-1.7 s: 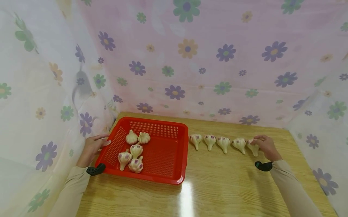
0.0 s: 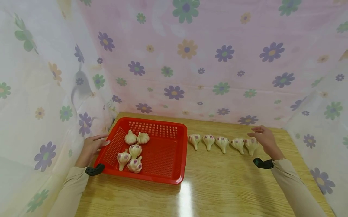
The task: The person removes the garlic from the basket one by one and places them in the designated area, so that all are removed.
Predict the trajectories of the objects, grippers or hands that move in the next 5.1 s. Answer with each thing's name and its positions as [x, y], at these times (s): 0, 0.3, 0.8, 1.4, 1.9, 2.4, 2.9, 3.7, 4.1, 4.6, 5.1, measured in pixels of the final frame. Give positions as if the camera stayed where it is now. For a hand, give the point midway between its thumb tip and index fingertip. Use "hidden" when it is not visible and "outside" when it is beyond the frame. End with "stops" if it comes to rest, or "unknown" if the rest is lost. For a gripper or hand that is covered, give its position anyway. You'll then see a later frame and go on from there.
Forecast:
right hand: [253, 131] [244, 128] [224, 130] [206, 132] [194, 134] [183, 137] [172, 142] [151, 153] [142, 161] [135, 167] [140, 168]

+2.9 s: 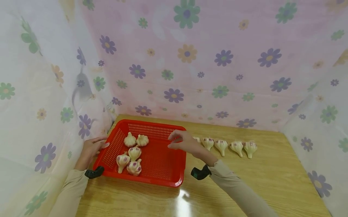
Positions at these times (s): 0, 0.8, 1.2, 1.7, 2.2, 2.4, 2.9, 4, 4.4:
white garlic bulb with purple marks: [134, 168] [134, 168] [134, 168] [134, 169] [138, 170] [139, 169] [142, 166] [153, 156] [158, 154]
right hand: [172, 144] [151, 155] [141, 163] [135, 169] [139, 170] [141, 170] [143, 168] [154, 159] [158, 156]

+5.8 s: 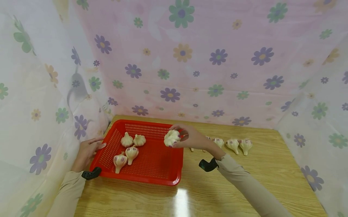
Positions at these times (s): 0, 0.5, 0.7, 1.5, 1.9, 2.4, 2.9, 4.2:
white garlic bulb with purple marks: [172, 139] [180, 136] [182, 136] [188, 139] [189, 143] [190, 149] [192, 150] [191, 160]
right hand: [174, 139] [183, 136] [185, 136] [191, 139] [192, 144] [193, 148] [196, 148] [194, 157]

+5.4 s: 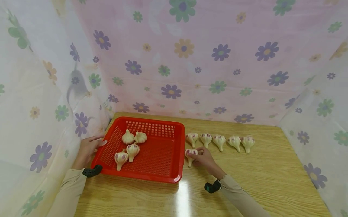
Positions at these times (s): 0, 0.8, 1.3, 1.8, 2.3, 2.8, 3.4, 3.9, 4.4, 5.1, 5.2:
right hand: [195, 153] [195, 152] [196, 152] [199, 148] [200, 144] [193, 141] [173, 139] [157, 142] [146, 144] [138, 148] [136, 149]

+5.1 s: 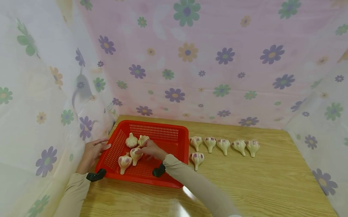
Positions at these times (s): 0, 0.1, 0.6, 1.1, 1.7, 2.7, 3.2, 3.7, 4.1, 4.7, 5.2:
white garlic bulb with purple marks: [136, 155] [136, 155] [134, 155] [136, 156] [143, 155] [149, 150] [153, 148] [157, 147] [161, 145] [168, 144] [174, 143]
right hand: [141, 151] [140, 153] [135, 155] [139, 154] [143, 152] [151, 146] [155, 144] [159, 144] [163, 141] [171, 139] [177, 139]

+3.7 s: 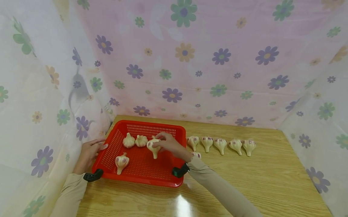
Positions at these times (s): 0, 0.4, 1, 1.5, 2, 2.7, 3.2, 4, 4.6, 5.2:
white garlic bulb with purple marks: [154, 147] [158, 145] [165, 144] [171, 143] [178, 143] [184, 143] [188, 142] [193, 143] [198, 146] [201, 150]
right hand: [156, 143] [160, 141] [168, 139] [175, 139] [181, 138] [188, 138] [192, 137] [197, 138] [203, 142] [207, 145]

